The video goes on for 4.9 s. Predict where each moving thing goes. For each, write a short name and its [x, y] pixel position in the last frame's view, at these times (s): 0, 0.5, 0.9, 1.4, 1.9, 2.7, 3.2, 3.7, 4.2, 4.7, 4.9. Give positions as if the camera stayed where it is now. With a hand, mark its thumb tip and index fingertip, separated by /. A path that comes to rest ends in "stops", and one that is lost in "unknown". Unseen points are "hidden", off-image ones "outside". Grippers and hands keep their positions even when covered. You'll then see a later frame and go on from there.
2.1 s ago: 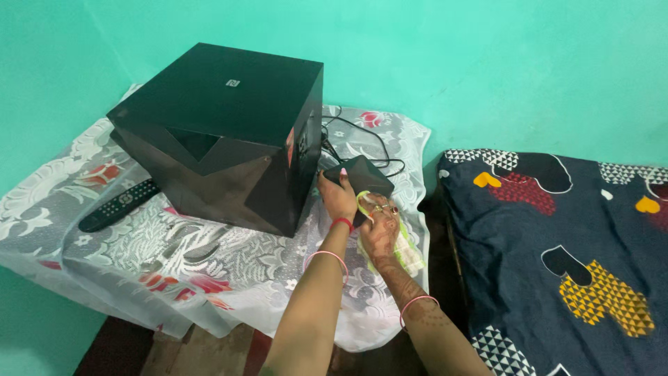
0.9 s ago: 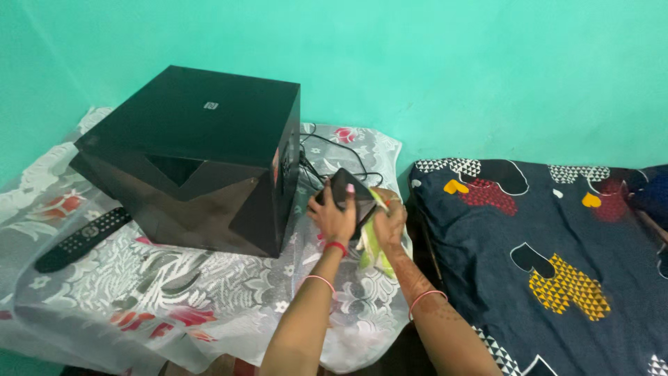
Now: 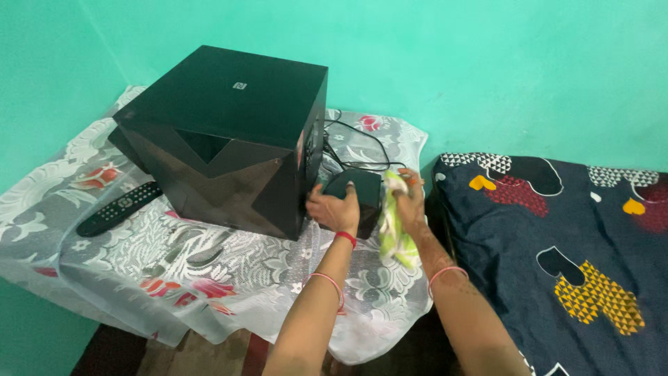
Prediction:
green and white cloth: [396, 222] [389, 219] [388, 224] [393, 236] [393, 215] [385, 222] [393, 215] [380, 222] [382, 224] [382, 233] [388, 236]
left hand: [350, 185]/[319, 184] [352, 183]/[340, 176] [349, 182]/[339, 175] [351, 181]/[339, 175] [353, 176]/[339, 175] [337, 173]/[339, 185] [334, 172]/[335, 177] [325, 169]/[323, 160] [325, 164]/[316, 154] [329, 159]/[317, 154] [358, 168]/[328, 161]
right hand: [395, 193]/[398, 171] [389, 189]/[379, 172] [386, 197]/[369, 180] [387, 214]/[367, 201] [376, 176]/[366, 164] [373, 209]/[356, 192] [384, 180]/[375, 159] [361, 184]/[364, 176] [359, 196]/[360, 190] [367, 216]/[349, 206] [387, 214]/[375, 204]

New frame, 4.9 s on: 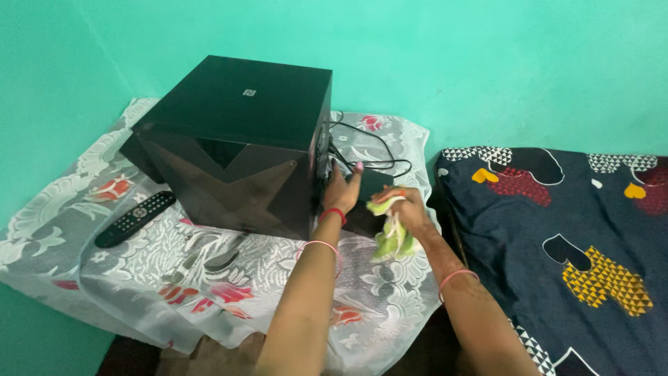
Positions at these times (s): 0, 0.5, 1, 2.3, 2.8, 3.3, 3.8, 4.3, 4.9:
small black speaker: [363, 202] [361, 197] [363, 187] [361, 196] [362, 194] [353, 199] [357, 202] [354, 202] [353, 198]
green and white cloth: [394, 231] [394, 230] [389, 222] [396, 211] [404, 217] [413, 205] [394, 205] [397, 214] [388, 196]
left hand: [362, 165]/[332, 161] [387, 191]/[352, 165] [355, 176]/[349, 176] [367, 171]/[342, 161] [366, 170]/[343, 159] [355, 174]/[326, 161] [336, 169]/[335, 167] [333, 167]/[335, 165] [331, 164]/[331, 164]
right hand: [391, 209]/[380, 200] [407, 202]/[401, 190] [394, 192]/[390, 176] [388, 180]/[370, 165] [398, 192]/[377, 179] [400, 182]/[383, 170] [379, 179]/[362, 170] [384, 191]/[362, 184] [369, 167]/[356, 153]

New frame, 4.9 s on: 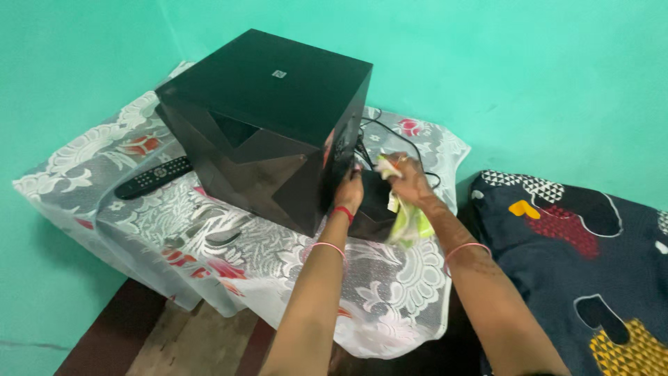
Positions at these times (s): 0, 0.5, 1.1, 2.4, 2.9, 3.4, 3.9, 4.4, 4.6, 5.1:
small black speaker: [373, 206] [369, 209] [375, 208] [373, 203] [380, 200] [387, 197] [371, 194] [370, 200] [380, 203] [383, 205]
green and white cloth: [407, 212] [401, 219] [409, 229] [411, 209] [412, 224] [416, 240] [416, 230] [413, 223] stops
left hand: [356, 167]/[356, 167] [346, 162]/[362, 167] [344, 155]/[364, 170] [350, 158]/[357, 166] [408, 187]/[373, 160] [408, 187]/[368, 173] [358, 175]/[357, 176] [368, 179]/[352, 167] [383, 182]/[366, 163] [385, 178]/[363, 163]
right hand: [392, 179]/[382, 161] [380, 191]/[372, 181] [385, 212]/[364, 199] [380, 204]/[369, 198] [422, 201]/[415, 192] [427, 214]/[428, 199] [422, 202]/[419, 183] [412, 193]/[410, 178] [415, 183]/[410, 170] [412, 189]/[396, 176]

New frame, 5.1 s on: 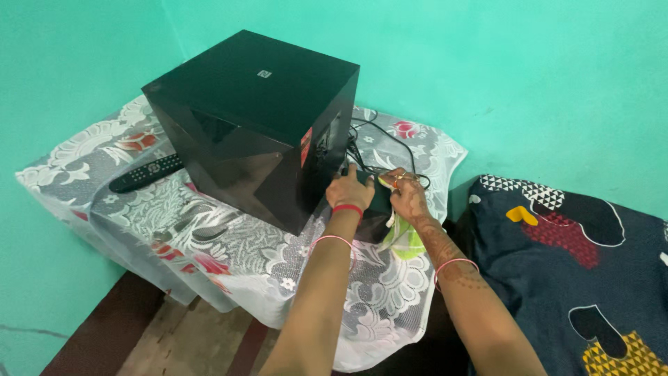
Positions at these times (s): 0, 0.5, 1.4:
green and white cloth: [402, 226] [403, 233] [395, 213]
left hand: [371, 180]/[351, 164] [372, 179]/[352, 164] [352, 171]/[342, 165]
right hand: [399, 191]/[383, 178] [401, 206]/[383, 190] [382, 178]/[372, 165]

